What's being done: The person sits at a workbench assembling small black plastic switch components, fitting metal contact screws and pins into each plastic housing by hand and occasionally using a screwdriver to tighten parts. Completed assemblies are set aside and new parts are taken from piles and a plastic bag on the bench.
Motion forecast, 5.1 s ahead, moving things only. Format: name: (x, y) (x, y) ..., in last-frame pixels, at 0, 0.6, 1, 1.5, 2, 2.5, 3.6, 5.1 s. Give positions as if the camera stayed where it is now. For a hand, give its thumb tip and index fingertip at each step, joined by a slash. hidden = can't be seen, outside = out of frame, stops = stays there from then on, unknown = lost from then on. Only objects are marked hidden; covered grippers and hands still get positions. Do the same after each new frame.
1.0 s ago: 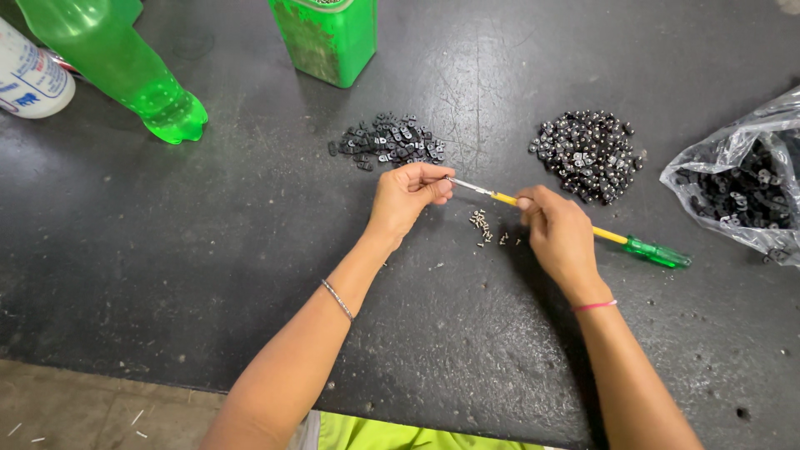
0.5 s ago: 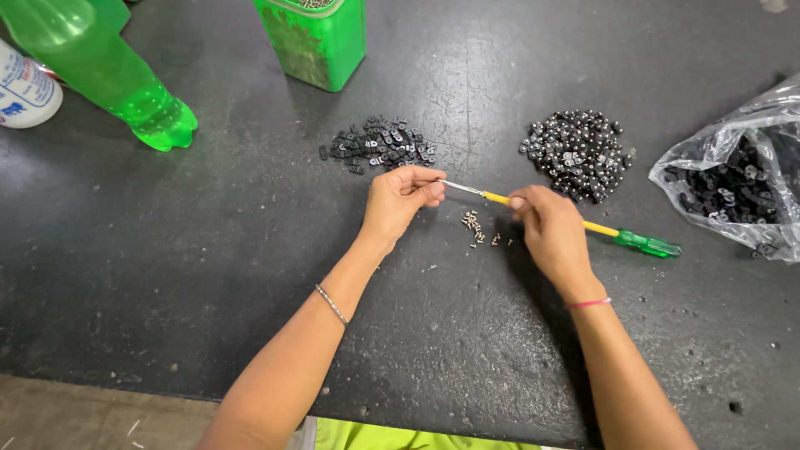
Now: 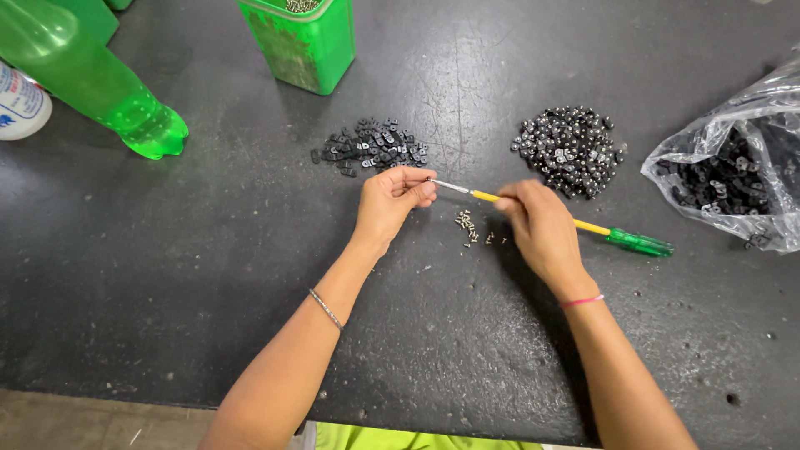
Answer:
yellow screwdriver with green handle: (551, 215) (552, 216) (555, 218) (561, 218) (581, 236) stops
small black switch part with screw: (428, 180) (428, 183) (431, 184) (433, 183) (467, 215) (557, 159) hidden hidden
small black plastic switch housing: hidden hidden hidden hidden hidden (380, 154) (461, 208) (448, 176)
left hand: (431, 186)/(432, 175) (432, 188)/(433, 177) (433, 190)/(435, 178) (433, 188)/(435, 178) (463, 215)/(463, 195) (376, 154)/(379, 147) (456, 209)/(454, 201) (446, 183)/(445, 174)
right hand: (501, 203)/(510, 197) (499, 211)/(511, 202) (492, 213)/(507, 200) (516, 200)/(507, 194) (480, 219)/(468, 205) (559, 172)/(559, 160) (476, 220)/(464, 209) (479, 175)/(480, 167)

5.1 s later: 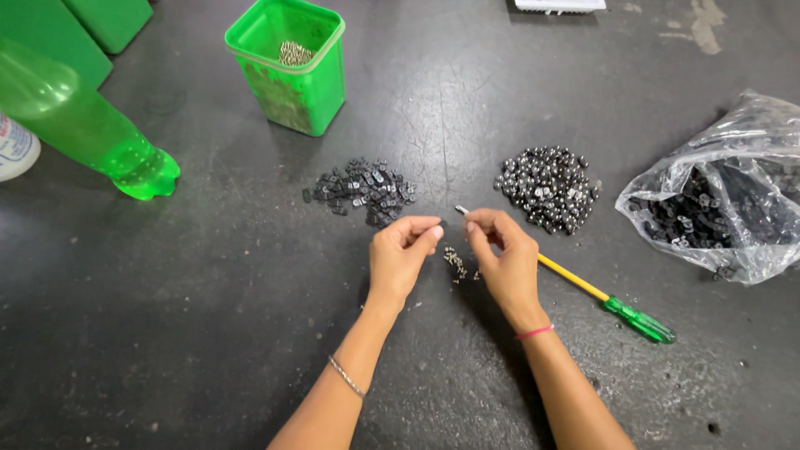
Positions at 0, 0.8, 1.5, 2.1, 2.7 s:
small black plastic switch housing: (441, 224) (453, 238) (458, 247) (459, 244) (430, 225)
left hand: (440, 231)/(438, 222) (448, 243)/(445, 236) (449, 251)/(449, 245) (451, 251)/(450, 244) (429, 233)/(428, 223)
right hand: (472, 225)/(472, 217) (461, 241)/(464, 233) (463, 248)/(461, 239) (464, 244)/(463, 237) (458, 269)/(453, 257)

